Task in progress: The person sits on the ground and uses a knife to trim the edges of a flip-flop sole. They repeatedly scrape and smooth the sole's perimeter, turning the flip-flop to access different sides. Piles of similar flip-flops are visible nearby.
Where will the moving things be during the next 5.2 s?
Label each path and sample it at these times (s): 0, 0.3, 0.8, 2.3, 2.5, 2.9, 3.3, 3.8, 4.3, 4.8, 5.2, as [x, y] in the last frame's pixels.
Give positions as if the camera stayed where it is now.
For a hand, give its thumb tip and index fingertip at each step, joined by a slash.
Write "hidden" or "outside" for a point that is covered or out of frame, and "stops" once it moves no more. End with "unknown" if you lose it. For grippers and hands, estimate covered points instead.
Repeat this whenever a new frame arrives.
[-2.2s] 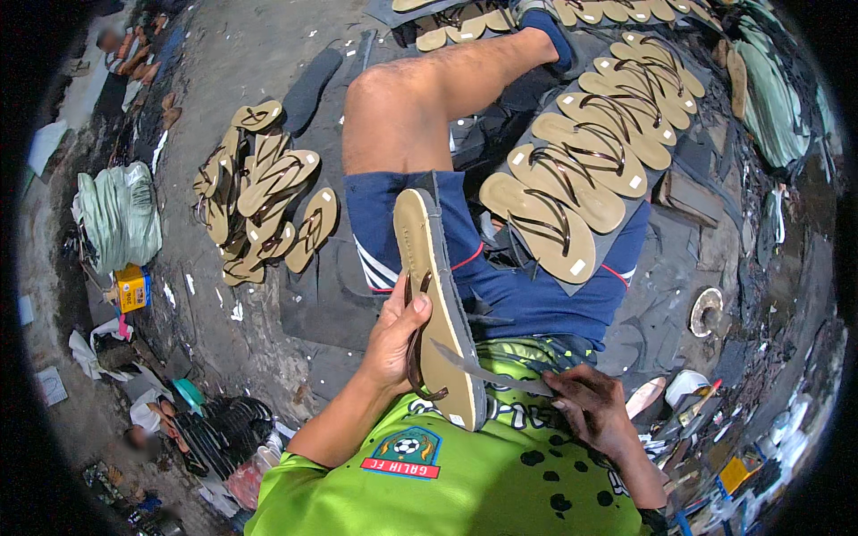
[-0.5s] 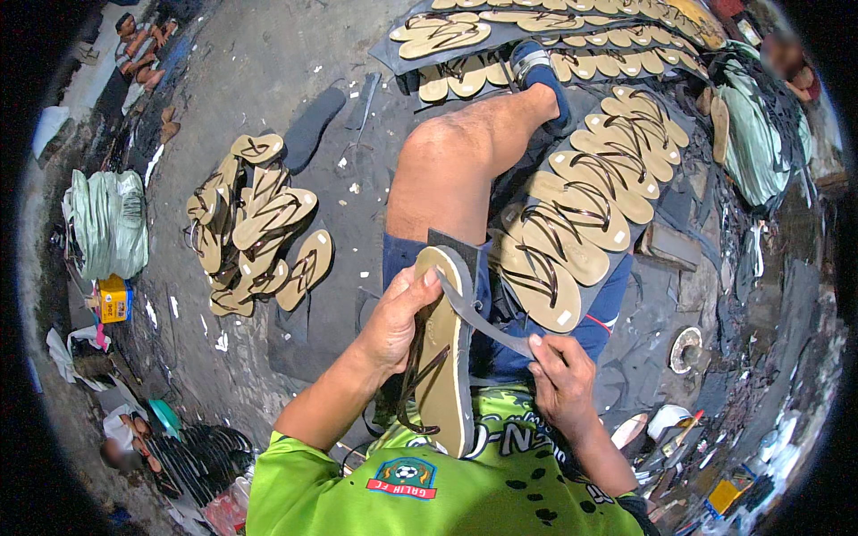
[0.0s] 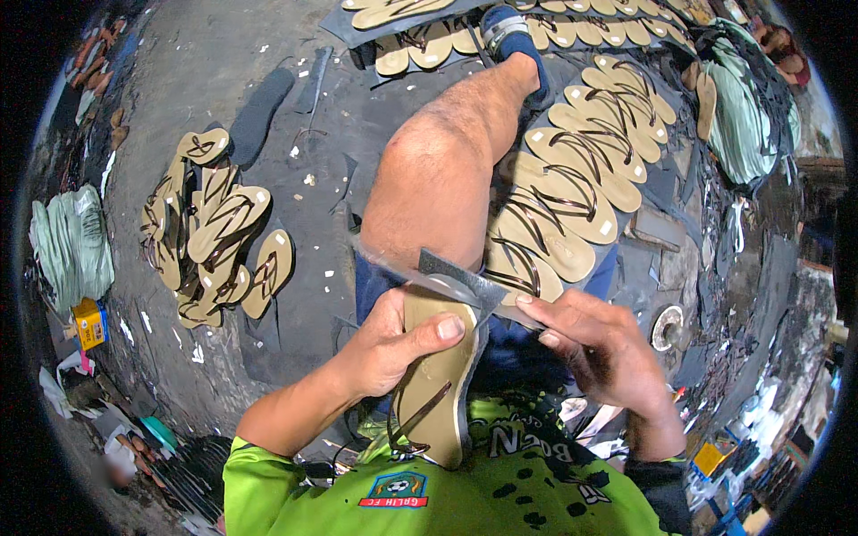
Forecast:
long-bladed knife: [463, 292] [444, 292] [539, 202] [484, 328] [511, 341] [681, 329] [622, 332] [592, 324] [520, 385] [512, 373] [490, 355]
tan flip-flop with brown straps: [437, 373] [457, 357] [499, 302] [458, 333] [336, 321] [155, 238] hidden hidden hidden hidden hidden
tan flip-flop with brown straps: [523, 272] [523, 272] [523, 272] [523, 272] [523, 272] [523, 272] [508, 271] [535, 316] [468, 397] [459, 385] [429, 374]
tan flip-flop with brown straps: [543, 234] [543, 234] [543, 234] [543, 234] [543, 234] [543, 234] [534, 228] [546, 218] [483, 272] [476, 270] [467, 276]
gray rubber sheet with a row of flip-flops: [587, 167] [587, 167] [587, 167] [587, 167] [587, 167] [587, 167] [579, 176] [586, 184] [553, 217] [550, 216] [533, 214]
left hand: [460, 322]/[471, 312] [485, 350]/[487, 328] [457, 389]/[476, 334] [487, 381]/[481, 326] [368, 376]/[368, 322] [250, 283]/[254, 261] [498, 281]/[499, 274] [518, 307]/[518, 268] [434, 384]/[446, 346] [441, 404]/[440, 344] [440, 408]/[429, 342]
right hand: [543, 346]/[523, 299] [548, 327]/[506, 279] [574, 312]/[590, 256] [534, 377]/[528, 336] [541, 372]/[528, 334] [688, 330]/[673, 326] [620, 356]/[598, 344] [578, 378]/[565, 356] [522, 417]/[529, 403] [491, 389]/[487, 348] [462, 350]/[464, 325]

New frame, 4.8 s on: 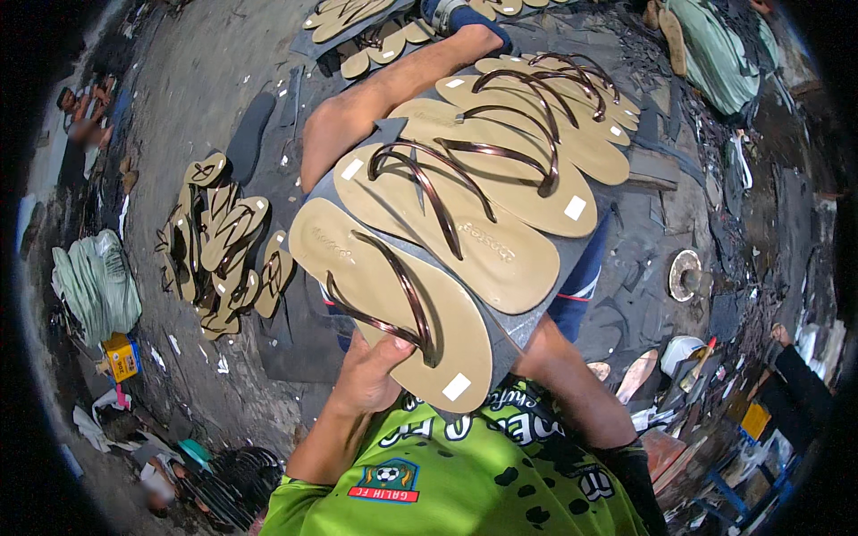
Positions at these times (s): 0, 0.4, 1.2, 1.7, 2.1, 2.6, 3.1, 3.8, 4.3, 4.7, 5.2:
long-bladed knife: [493, 322] [458, 299] [366, 236] [478, 272] [428, 290] [416, 239] [374, 225] [353, 220] [396, 172] [498, 221] [468, 245]
tan flip-flop with brown straps: [391, 303] [382, 306] [347, 327] [342, 311] [364, 327] [365, 304] [355, 284] [377, 290] [341, 221] [397, 187] [399, 225]
tan flip-flop with brown straps: [445, 225] [445, 238] [495, 226] stops
gray rubber sheet with a row of flip-flops: [507, 158] [496, 165] [544, 137] stops
left hand: [405, 347]/[404, 290] [410, 356]/[401, 295] [391, 389]/[384, 333] [282, 231]/[328, 219] [328, 235]/[367, 246] [349, 231]/[383, 225] [347, 232]/[383, 237] [393, 250]/[414, 255] [357, 254]/[413, 234] [419, 196]/[449, 181] [428, 260]/[457, 248]
right hand: [474, 341]/[460, 296] [432, 298]/[433, 275] [380, 311]/[378, 302] [487, 357]/[468, 307] [487, 327]/[469, 295] [483, 274]/[457, 234] [483, 264]/[434, 208] [459, 221]/[402, 195] [473, 250]/[467, 190] [526, 297]/[545, 261] [531, 327]/[531, 285]

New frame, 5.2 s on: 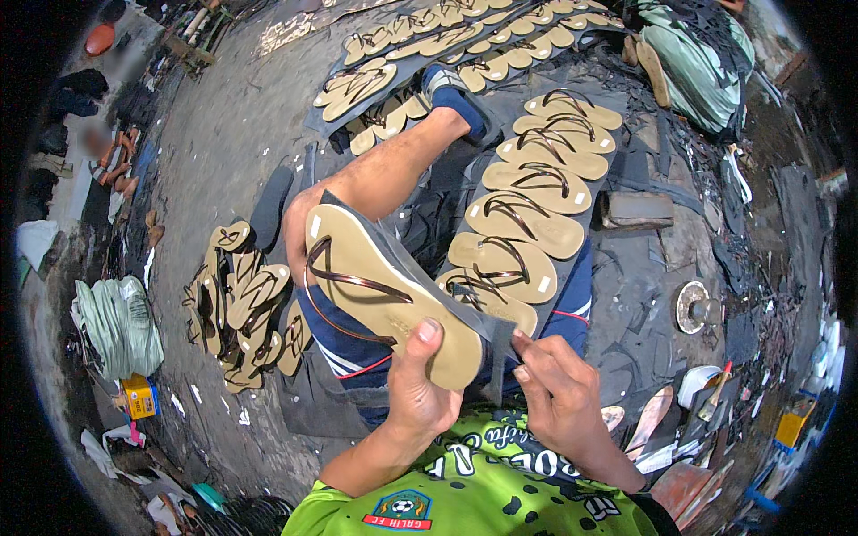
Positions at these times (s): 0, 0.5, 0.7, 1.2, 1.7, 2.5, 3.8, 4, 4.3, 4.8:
long-bladed knife: [456, 308] [396, 363] [468, 375] [382, 259] [479, 208] [418, 331] [518, 236] [443, 302] [454, 336] [416, 295]
tan flip-flop with brown straps: [394, 295] [387, 307] [388, 310] [401, 309] [413, 341] [426, 385] [278, 189] [337, 268] [365, 271] [387, 309]
left hand: [419, 322]/[447, 311] [422, 375]/[426, 346] [394, 370]/[421, 358] [417, 377]/[434, 352] [415, 406]/[419, 362] [356, 304]/[379, 295] [249, 290]/[263, 262] [315, 284]/[340, 267] [339, 280]/[364, 265] [392, 340]/[412, 315]
right hand: [517, 376]/[511, 339] [486, 393]/[460, 357] [515, 397]/[498, 366] [439, 308]/[425, 262] [414, 314]/[419, 285] [470, 361]/[458, 327] [533, 285]/[515, 257] [496, 360]/[487, 325] [500, 375]/[493, 343] [483, 341]/[458, 301]

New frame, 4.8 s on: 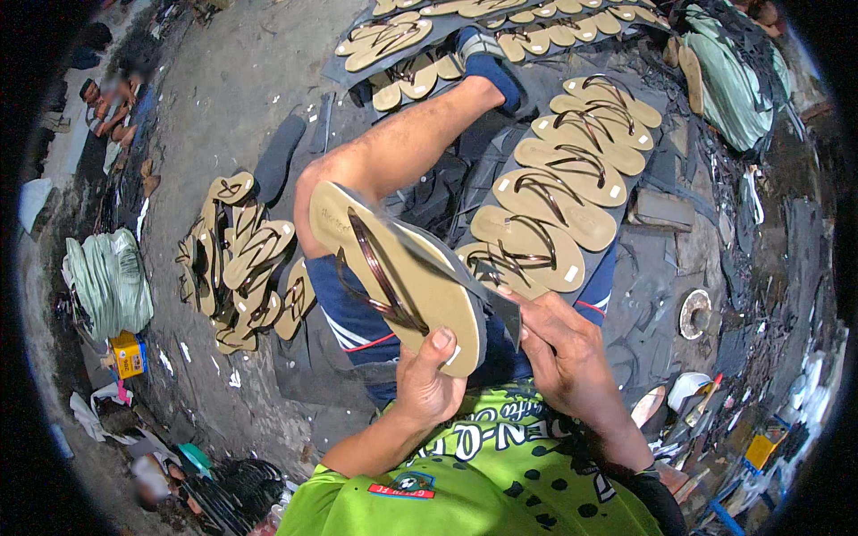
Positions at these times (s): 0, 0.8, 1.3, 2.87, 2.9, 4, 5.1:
long-bladed knife: [459, 277] [704, 223] [644, 280] [483, 352] [483, 350] [376, 226] [472, 365]
tan flip-flop with brown straps: [399, 277] [192, 269] [192, 269] hidden hidden hidden hidden
tan flip-flop with brown straps: [503, 272] [503, 272] [496, 245] [398, 336] [400, 334] [394, 383] [402, 367]
gray rubber sheet with a row of flip-flops: [566, 181] [566, 181] [556, 175] [508, 216] [510, 215] [556, 199] [556, 199]
left hand: [430, 326]/[448, 296] [327, 308]/[346, 292] [499, 229]/[514, 225] [440, 365]/[449, 333] [442, 364]/[450, 331] [455, 458]/[453, 419] [366, 288]/[402, 293]
right hand: [524, 332]/[507, 289] [701, 240]/[673, 237] [648, 311]/[620, 298] [493, 385]/[493, 363] [489, 381]/[488, 359] [404, 265]/[404, 273] [522, 395]/[515, 367]

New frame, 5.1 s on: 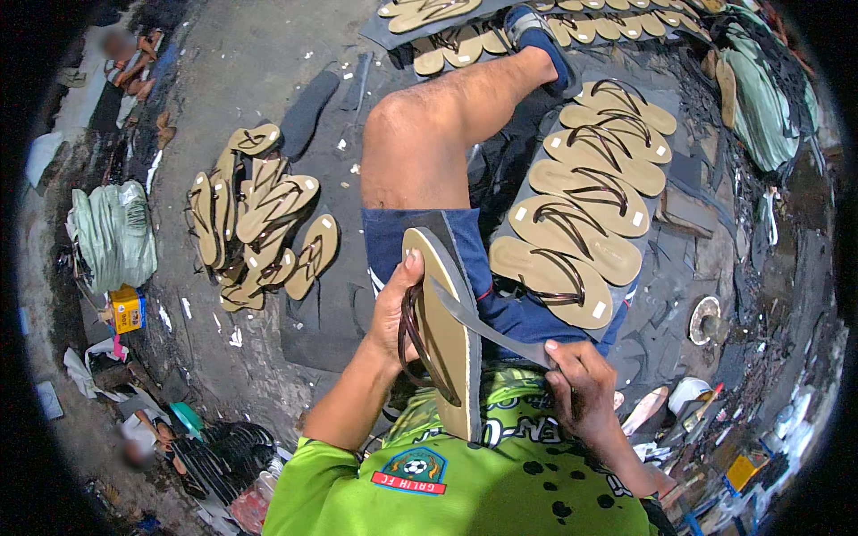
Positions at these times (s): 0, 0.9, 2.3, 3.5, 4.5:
long-bladed knife: [503, 339] [435, 229] [587, 251] [507, 318] [445, 187]
tan flip-flop with brown straps: [441, 332] [457, 307] [528, 214] [456, 288] [442, 311]
left hand: [407, 246]/[443, 255] [454, 254]/[480, 251] [535, 233]/[550, 214] [484, 371]/[489, 326] [469, 407]/[475, 367]
right hand: [549, 375]/[549, 344] [539, 277]/[515, 234] [600, 320]/[627, 288] [565, 377]/[565, 340] [491, 242]/[488, 202]

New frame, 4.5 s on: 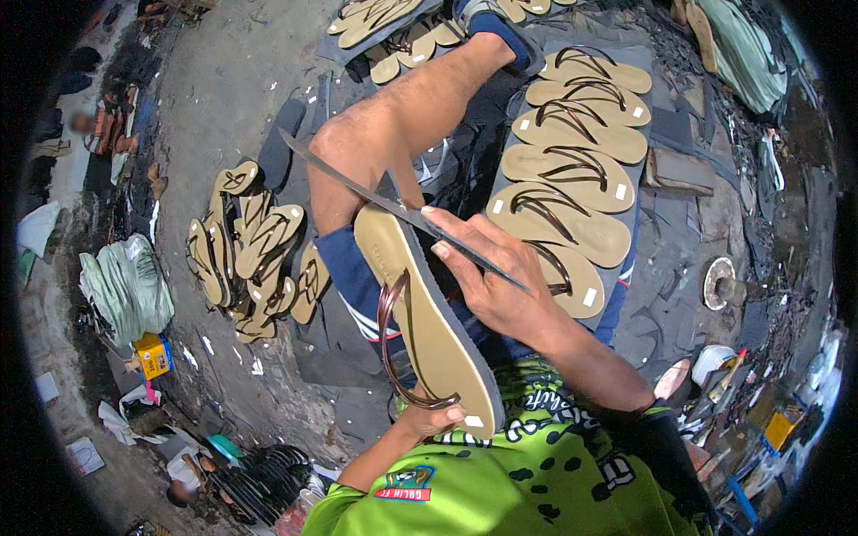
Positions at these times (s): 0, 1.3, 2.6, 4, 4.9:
long-bladed knife: [391, 205] [502, 328] [394, 248] [496, 279] [677, 192]
tan flip-flop with brown straps: [425, 322] [414, 339] [425, 325] [423, 244] [183, 268]
left hand: [462, 414]/[468, 372] [373, 252]/[417, 263] [447, 287]/[469, 274] [472, 285]/[485, 265] [243, 297]/[271, 260]
right hand: [450, 251]/[438, 211] [544, 350]/[541, 318] [495, 254]/[466, 227] [575, 348]/[568, 304] [641, 245]/[641, 229]

